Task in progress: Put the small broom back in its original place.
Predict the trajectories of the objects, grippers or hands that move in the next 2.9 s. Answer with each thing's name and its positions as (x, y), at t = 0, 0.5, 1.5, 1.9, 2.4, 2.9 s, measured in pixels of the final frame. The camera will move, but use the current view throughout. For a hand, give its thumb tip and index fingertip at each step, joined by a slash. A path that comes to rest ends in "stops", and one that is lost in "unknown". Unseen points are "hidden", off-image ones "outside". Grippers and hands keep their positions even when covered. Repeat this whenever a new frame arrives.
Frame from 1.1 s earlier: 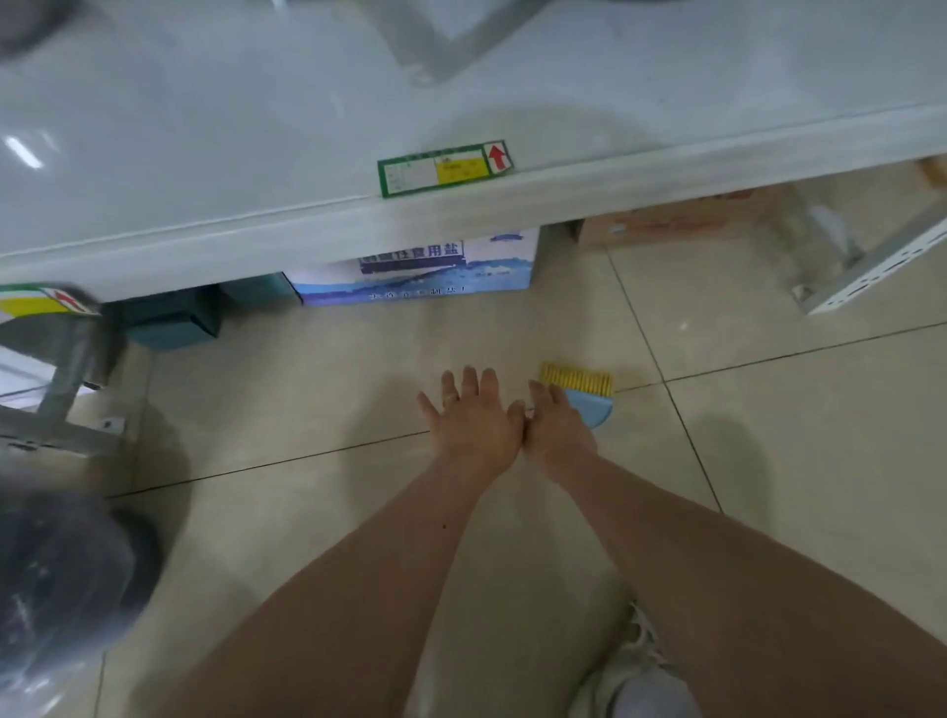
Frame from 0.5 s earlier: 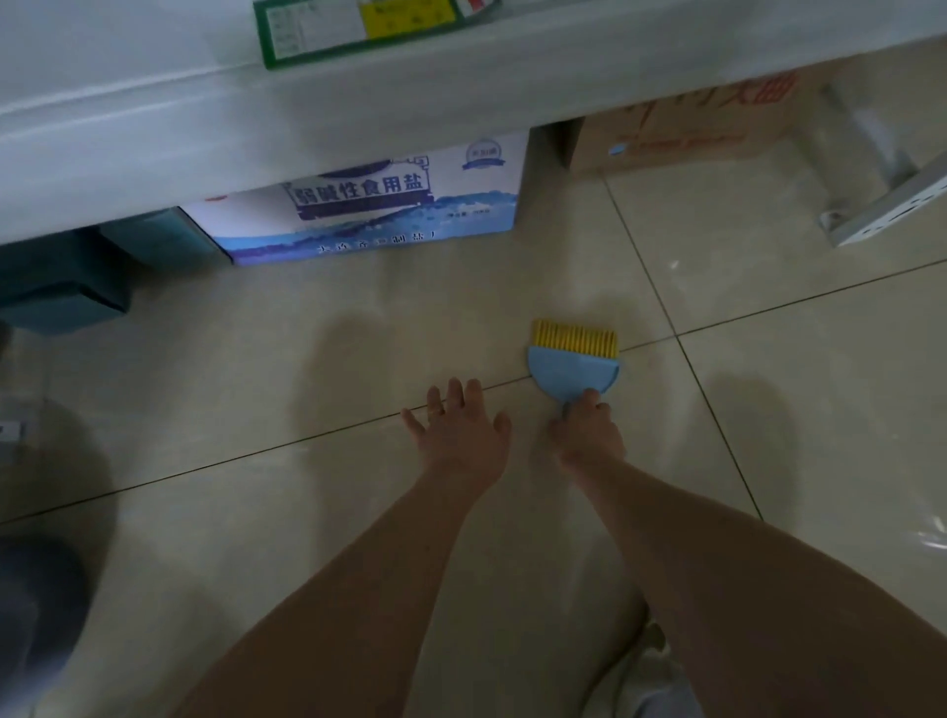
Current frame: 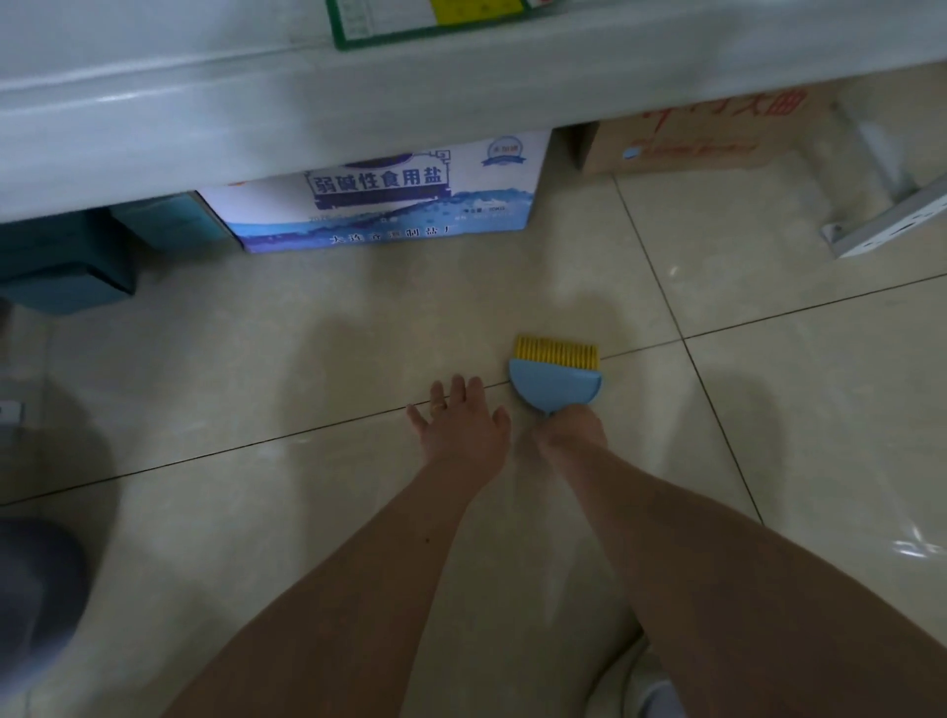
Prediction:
small blue broom with yellow bristles: (555, 378) (377, 328) hidden hidden hidden hidden
left hand: (498, 404)/(469, 372) (339, 377)/(323, 347) unknown
right hand: (546, 420)/(559, 421) (366, 397)/(377, 422) unknown

